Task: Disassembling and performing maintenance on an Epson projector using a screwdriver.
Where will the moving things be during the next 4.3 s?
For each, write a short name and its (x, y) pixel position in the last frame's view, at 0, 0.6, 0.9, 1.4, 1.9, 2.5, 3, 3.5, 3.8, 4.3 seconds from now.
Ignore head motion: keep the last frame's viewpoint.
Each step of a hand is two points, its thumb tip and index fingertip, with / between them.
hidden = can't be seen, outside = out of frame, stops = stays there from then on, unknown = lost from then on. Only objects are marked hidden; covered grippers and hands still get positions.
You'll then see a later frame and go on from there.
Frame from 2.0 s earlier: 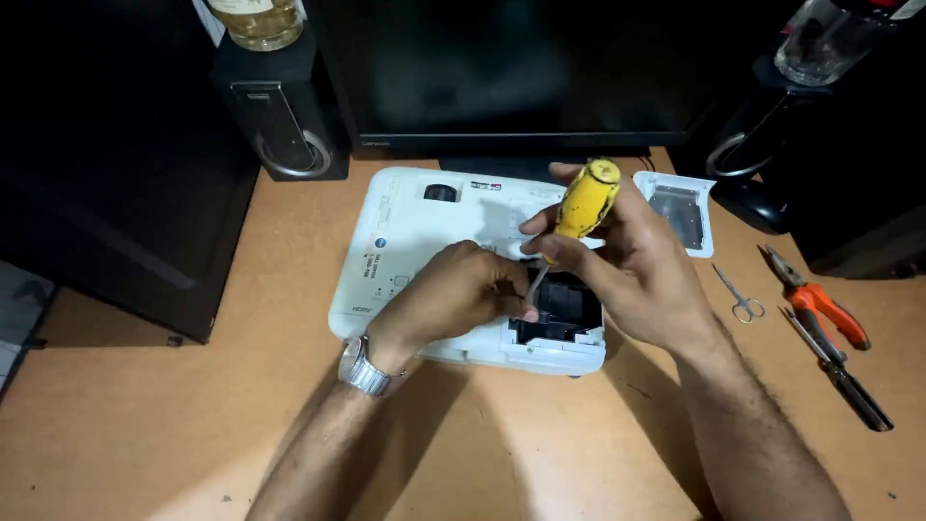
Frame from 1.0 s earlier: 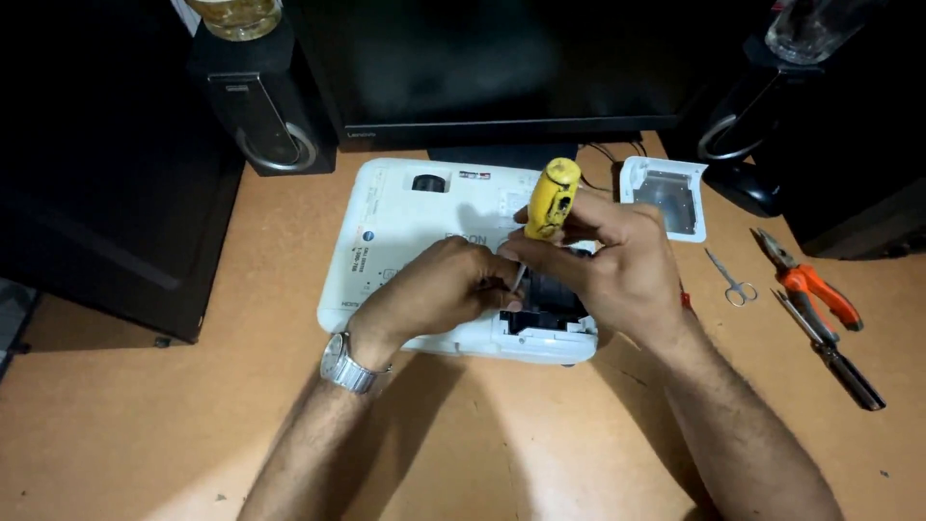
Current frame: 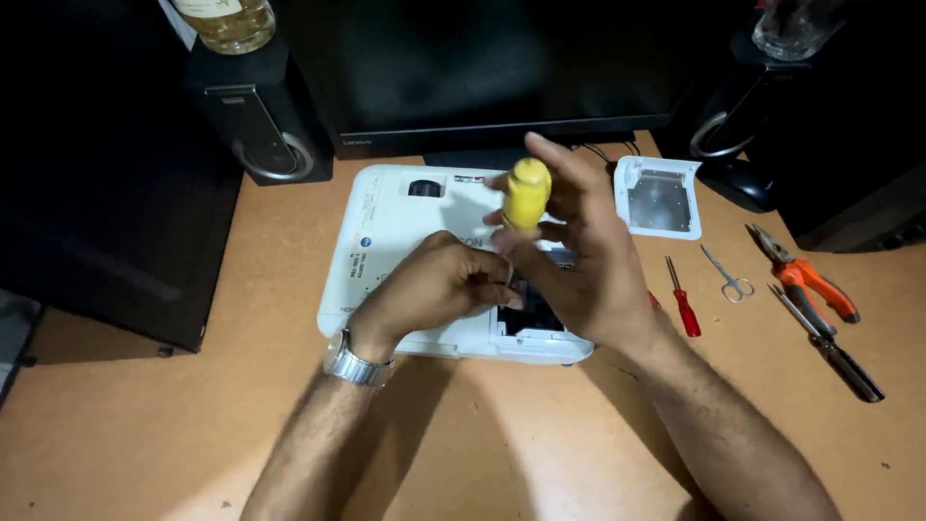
yellow-handled screwdriver: (522, 214) (512, 234) (505, 218) (508, 220) (512, 218) (474, 115) (519, 140) (548, 155) (548, 156) (466, 126)
black projector lamp module: (534, 307) (534, 307) (534, 307) (534, 307) (534, 307) (534, 291) (536, 294) (534, 293) (531, 292) (544, 279)
left hand: (521, 300)/(509, 306) (510, 304)/(515, 297) (516, 308)/(517, 295) (516, 315)/(511, 305) (517, 303)/(509, 309) (483, 206)/(492, 237) (504, 224)/(507, 259) (513, 234)/(516, 266) (511, 234)/(515, 266) (469, 210)/(486, 247)
right hand: (498, 242)/(532, 145) (495, 291)/(479, 252) (497, 278)/(484, 264) (499, 280)/(475, 258) (505, 276)/(474, 249) (548, 309)/(551, 274) (548, 312)/(542, 276) (540, 320)/(539, 275) (539, 318)/(550, 279) (564, 291)/(571, 245)

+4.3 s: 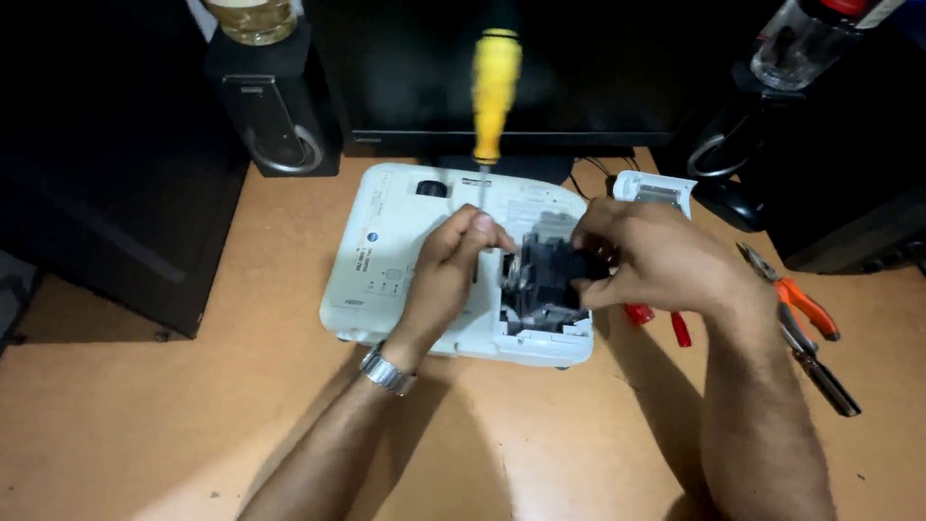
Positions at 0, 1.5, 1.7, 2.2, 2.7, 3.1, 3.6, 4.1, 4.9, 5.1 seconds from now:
yellow-handled screwdriver: (491, 127) (531, 137) (568, 161) (619, 222) (585, 243) (582, 246) (573, 260) (576, 256) (555, 256) (555, 254)
black projector lamp module: (553, 281) (678, 205) stops
left hand: (488, 208)/(501, 245) (509, 227)/(512, 253) (527, 247)/(530, 263) (560, 302)/(571, 301) (541, 318)/(535, 323) (536, 319)/(550, 322) (538, 325)/(528, 333) (543, 329)/(524, 327) (543, 329)/(551, 322) (551, 334)/(550, 321)
right hand: (573, 293)/(581, 249) (704, 182)/(720, 153) (690, 149)/(737, 71) (578, 237)/(661, 133) (544, 268)/(601, 172) (537, 272)/(595, 178) (584, 257)/(583, 209) (613, 251)/(607, 203) (571, 262)/(572, 207) (523, 307)/(524, 218)

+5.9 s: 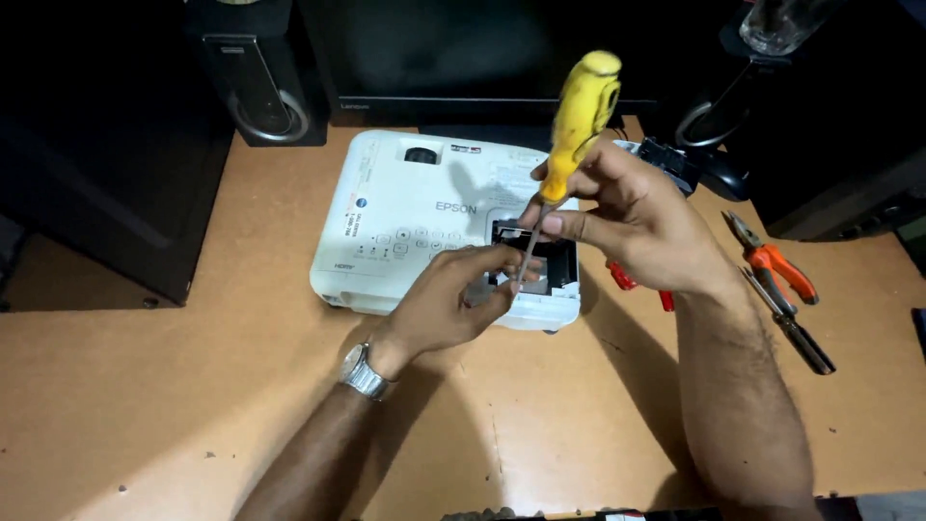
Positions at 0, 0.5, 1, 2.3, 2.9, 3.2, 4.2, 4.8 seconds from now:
yellow-handled screwdriver: (569, 152) (649, 150) (665, 177) (657, 213) (653, 218) (653, 212) (653, 206) (629, 226)
left hand: (516, 292)/(529, 280) (519, 273)/(528, 257) (515, 268)/(525, 259) (524, 261)/(529, 242) (609, 181)/(602, 189) (612, 154)/(613, 161) (585, 221)/(598, 222) (592, 275)/(593, 284)
right hand: (548, 229)/(534, 174) (612, 177)/(681, 53) (626, 201)/(691, 104) (613, 229)/(643, 179) (634, 230)/(635, 199) (607, 250)/(634, 193) (605, 235)/(637, 188) (632, 232)/(600, 166)

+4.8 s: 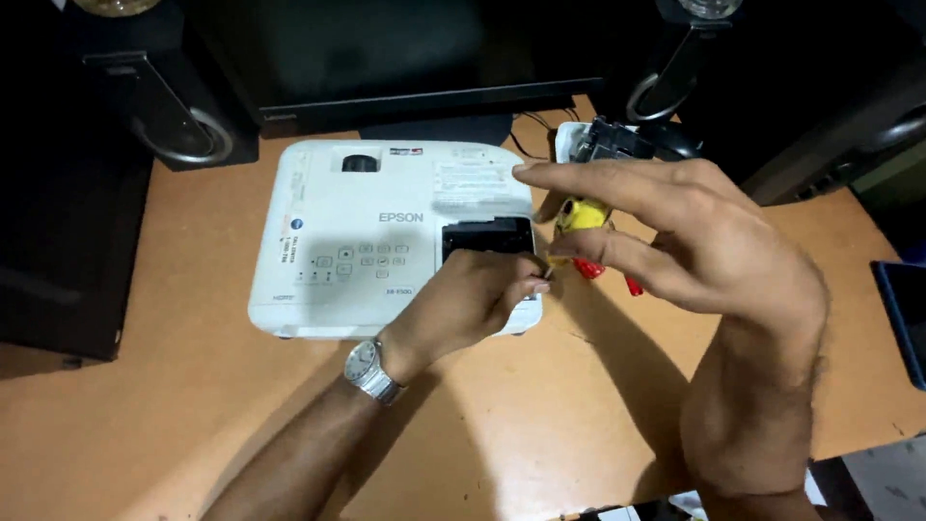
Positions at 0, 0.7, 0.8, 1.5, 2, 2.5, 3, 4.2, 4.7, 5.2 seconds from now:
yellow-handled screwdriver: (573, 230) (578, 225) (579, 225) (580, 226) (561, 221) (567, 216) (611, 180) (618, 209) (580, 227) (572, 231)
left hand: (544, 283)/(549, 289) (559, 278)/(540, 298) (563, 281)/(546, 289) (570, 289)/(531, 278) (550, 286)/(515, 303) (567, 300)/(525, 289) (520, 282)/(541, 274) (525, 272)/(535, 285) (540, 285)/(531, 298) (549, 286)/(531, 285)
right hand: (571, 243)/(528, 173) (560, 239)/(541, 187) (558, 245)/(545, 185) (569, 285)/(557, 254) (565, 279)/(531, 253) (543, 290)/(522, 260) (578, 252)/(554, 213) (579, 264)/(562, 246) (556, 287)/(546, 274) (558, 292)/(532, 268)

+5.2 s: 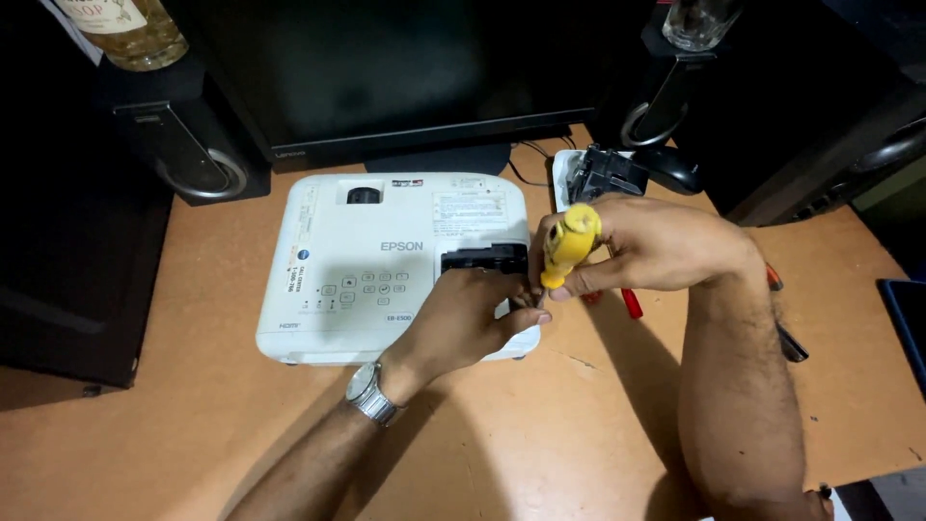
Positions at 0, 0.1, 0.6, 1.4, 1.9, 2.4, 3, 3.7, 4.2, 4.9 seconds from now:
yellow-handled screwdriver: (564, 255) (567, 251) (567, 224) (671, 121) (755, 91) (740, 101) (720, 94) (683, 373) (667, 453) (661, 447)
white Epson projector: (398, 266) (398, 266) (398, 266) (398, 266) (398, 266) (398, 266) (398, 266) (419, 268) stops
left hand: (545, 308)/(528, 307) (543, 306)/(529, 306) (544, 300)/(537, 292) (535, 257)/(544, 253) (583, 165)/(580, 180) (561, 181)/(562, 172) (523, 334)/(514, 307) (538, 327)/(512, 305) (560, 310)/(536, 285) (549, 317)/(572, 318)
right hand: (549, 315)/(525, 292) (552, 310)/(529, 291) (558, 279)/(528, 247) (626, 195)/(625, 155) (707, 150)/(715, 113) (701, 158)/(706, 115) (671, 146)/(685, 101) (644, 397)/(654, 332) (668, 506)/(652, 439) (657, 494)/(648, 438)

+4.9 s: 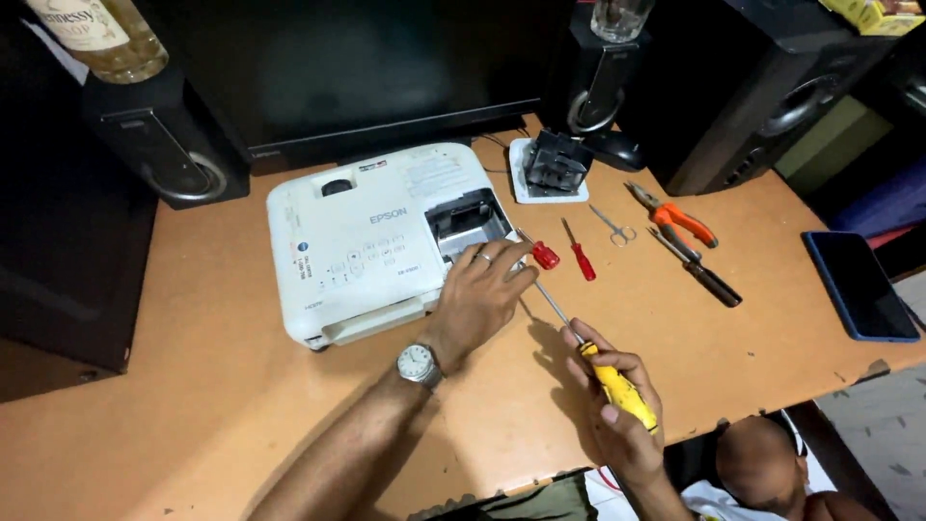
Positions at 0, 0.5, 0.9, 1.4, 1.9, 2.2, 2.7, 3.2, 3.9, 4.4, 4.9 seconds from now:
yellow-handled screwdriver: (605, 370) (598, 373) (589, 368) (585, 369) (582, 365) (597, 359) (570, 348) (583, 354) (592, 384) (589, 377) (597, 380)
left hand: (508, 277)/(527, 275) (497, 279)/(522, 274) (525, 266)/(517, 240) (520, 265)/(513, 248) (517, 267)/(513, 243) (511, 263)/(520, 247) (493, 277)/(522, 244) (511, 288)/(530, 250) (536, 315)/(570, 296) (552, 305)/(548, 292) (550, 308)/(544, 296)
right hand: (603, 409)/(595, 366) (583, 401)/(597, 365) (595, 393)/(585, 351) (586, 393)/(583, 350) (584, 378)/(577, 342) (583, 363)/(587, 339) (575, 364)/(573, 344) (577, 362)/(580, 344) (570, 342)/(563, 345) (547, 327)/(551, 327) (548, 322)/(551, 319)

